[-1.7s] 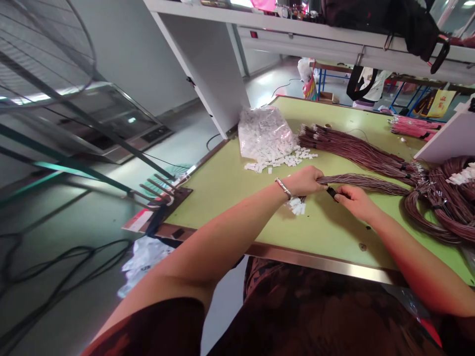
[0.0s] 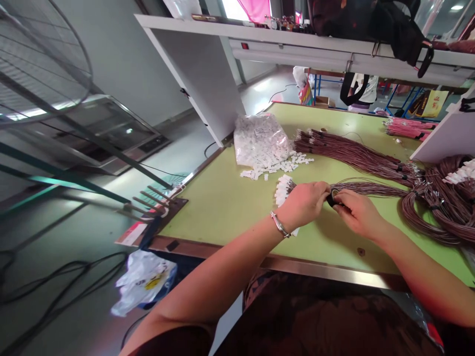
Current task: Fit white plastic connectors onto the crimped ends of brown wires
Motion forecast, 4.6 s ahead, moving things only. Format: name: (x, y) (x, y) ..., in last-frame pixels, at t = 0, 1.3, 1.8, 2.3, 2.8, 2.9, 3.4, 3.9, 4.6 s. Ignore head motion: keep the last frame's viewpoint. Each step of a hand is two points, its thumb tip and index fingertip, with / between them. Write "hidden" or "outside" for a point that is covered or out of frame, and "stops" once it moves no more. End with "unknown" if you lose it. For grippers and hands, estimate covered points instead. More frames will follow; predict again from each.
left hand: (325, 195)/(327, 196) (336, 209)/(337, 210) (339, 212)/(336, 215) (337, 211)/(336, 214) (336, 207)/(334, 210) (334, 205)/(330, 212) (331, 212)/(329, 217) (336, 207)/(331, 211) (330, 211)/(328, 218)
right hand: (335, 207)/(332, 209) (340, 201)/(335, 200) (338, 205)/(338, 204) (336, 206)/(337, 203) (338, 200)/(333, 200) (338, 201)/(334, 203) (339, 204)/(340, 207) (339, 200)/(336, 200) (340, 203)/(339, 204)

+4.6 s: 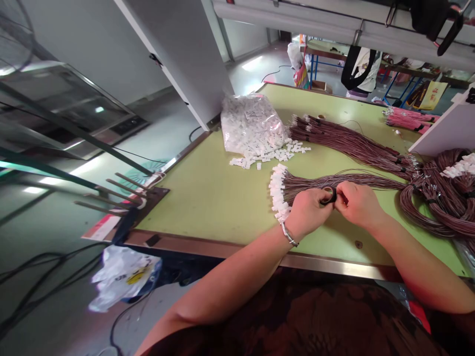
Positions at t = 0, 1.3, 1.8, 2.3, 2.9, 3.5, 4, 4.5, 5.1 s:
black tape roll: (328, 195) (339, 183) (339, 191) (319, 197) (318, 198) (317, 168) (316, 189) (314, 195) (310, 175)
brown wire bundle with white connectors: (355, 179) (326, 184) (344, 176) (346, 183) (348, 182) (336, 183) (350, 181) (351, 183) (335, 186)
left hand: (329, 204)/(327, 211) (308, 205)/(304, 183) (302, 190)/(303, 187) (307, 196)/(312, 198) (307, 193)/(308, 193) (306, 185)/(310, 183) (313, 186)/(313, 188) (306, 192)/(313, 187) (309, 191)/(310, 187)
right hand: (340, 196)/(338, 197) (338, 192)/(337, 192) (339, 203)/(344, 206) (317, 208)/(321, 209) (319, 206)/(320, 209) (307, 152)/(314, 167) (313, 198)/(322, 199) (310, 208)/(320, 214) (312, 153)/(320, 171)

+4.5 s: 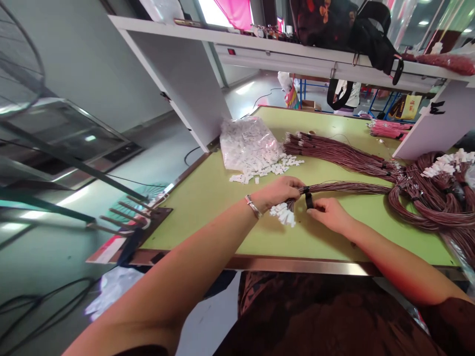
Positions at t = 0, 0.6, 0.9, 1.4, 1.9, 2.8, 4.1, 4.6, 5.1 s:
black tape roll: (309, 201) (304, 183) (306, 205) (309, 199) (325, 172) (329, 176) stops
brown wire bundle with white connectors: (341, 187) (328, 191) (343, 184) (344, 187) (337, 201) hidden hidden hidden hidden
brown wire bundle with crimped ends: hidden hidden hidden hidden hidden hidden (330, 131) (318, 172) (321, 176)
strip of black tape: hidden hidden hidden hidden hidden hidden (319, 119) (301, 172) (301, 176)
left hand: (302, 198)/(308, 194) (305, 198)/(305, 194) (311, 192)/(307, 197) (308, 195)/(308, 199) (303, 220)/(305, 216) (324, 199)/(327, 198) (299, 181)/(303, 180) (286, 167)/(289, 163) (280, 162)/(282, 168)
right hand: (306, 212)/(316, 218) (304, 164)/(313, 179) (302, 201)/(308, 206) (309, 203)/(316, 209) (316, 178)/(313, 169) unknown

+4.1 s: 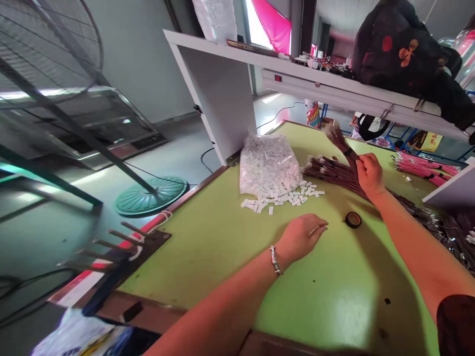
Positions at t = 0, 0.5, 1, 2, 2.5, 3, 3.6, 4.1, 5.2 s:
brown wire bundle with crimped ends: (364, 170) (352, 225) (353, 228) (344, 231) (344, 231) (359, 234) (371, 235) (371, 224) (344, 241)
strip of black tape: (353, 155) (330, 219) (326, 219) (321, 223) (321, 221) (327, 222) (473, 178) (455, 166) hidden
left hand: (325, 228)/(328, 225) (314, 212)/(316, 204) (309, 205)/(308, 209) (313, 206)/(308, 215) (314, 208)/(309, 214) (331, 236)/(325, 240) (328, 220)/(320, 235) (325, 214)/(326, 214) (318, 212)/(311, 215)
right hand: (356, 163)/(352, 160) (335, 221)/(331, 208) (328, 223)/(325, 218) (322, 220)/(321, 226) (322, 215)/(320, 221) (318, 220)/(319, 227) (472, 180)/(473, 185) (459, 163)/(458, 164) (329, 197)/(325, 198)

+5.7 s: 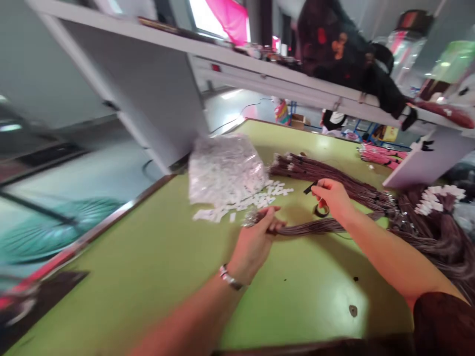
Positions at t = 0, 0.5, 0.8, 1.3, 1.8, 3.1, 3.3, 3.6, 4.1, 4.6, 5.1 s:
brown wire bundle with crimped ends: (312, 227) (326, 218) (326, 221) (319, 231) (333, 209) (328, 217) stops
strip of black tape: (310, 188) (424, 146) (421, 147) hidden hidden hidden hidden hidden hidden hidden hidden
white plastic connector: hidden hidden hidden hidden hidden (239, 205) (257, 218) (265, 219) stops
thin brown wire lead: hidden hidden hidden hidden hidden (278, 209) (275, 214) (278, 218) stops
left hand: (279, 208)/(279, 209) (283, 203)/(278, 209) (286, 204)/(281, 209) (271, 206)/(273, 201) (241, 197)/(242, 198) (234, 210)/(238, 207) (252, 217)/(254, 215) (263, 217)/(264, 216) (261, 218)/(261, 216) (260, 217)/(260, 216) (265, 220)/(262, 218)
right hand: (314, 187)/(316, 191) (430, 149)/(430, 148) (418, 149)/(426, 144) (315, 240)/(316, 237) (316, 210)/(313, 200) (275, 211)/(276, 215) (273, 216)/(274, 217) (279, 219)/(281, 221) (280, 222)/(281, 225) (274, 217)/(277, 221) (275, 218)/(278, 221)

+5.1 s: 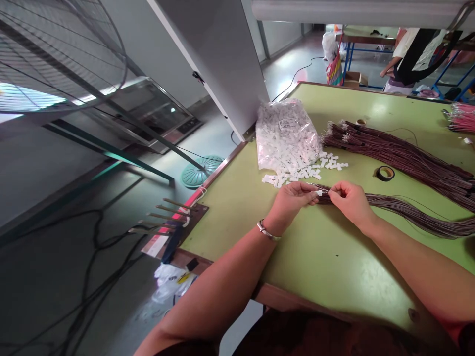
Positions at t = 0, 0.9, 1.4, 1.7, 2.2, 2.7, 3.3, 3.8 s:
white plastic connector: (319, 192) (319, 195) (319, 194) (319, 195) (322, 198) (322, 256) (314, 240) (314, 240)
white plastic connector: hidden hidden hidden hidden hidden hidden (301, 184) (314, 193)
thin brown wire lead: (330, 193) (332, 197) (330, 195) (330, 196) (329, 200) (345, 245) (337, 235) (337, 235)
left hand: (320, 195)/(317, 192) (320, 196)/(317, 193) (319, 194)/(315, 193) (319, 195)/(317, 193) (324, 194)/(319, 200) (312, 252)/(315, 244) (301, 192)/(307, 189) (313, 193)/(313, 189)
right hand: (330, 194)/(331, 198) (335, 182)/(333, 186) (330, 194)/(327, 198) (331, 196)/(330, 202) (328, 201)/(328, 207) (327, 198)/(325, 195) (328, 199)/(326, 203) (331, 197)/(329, 205)

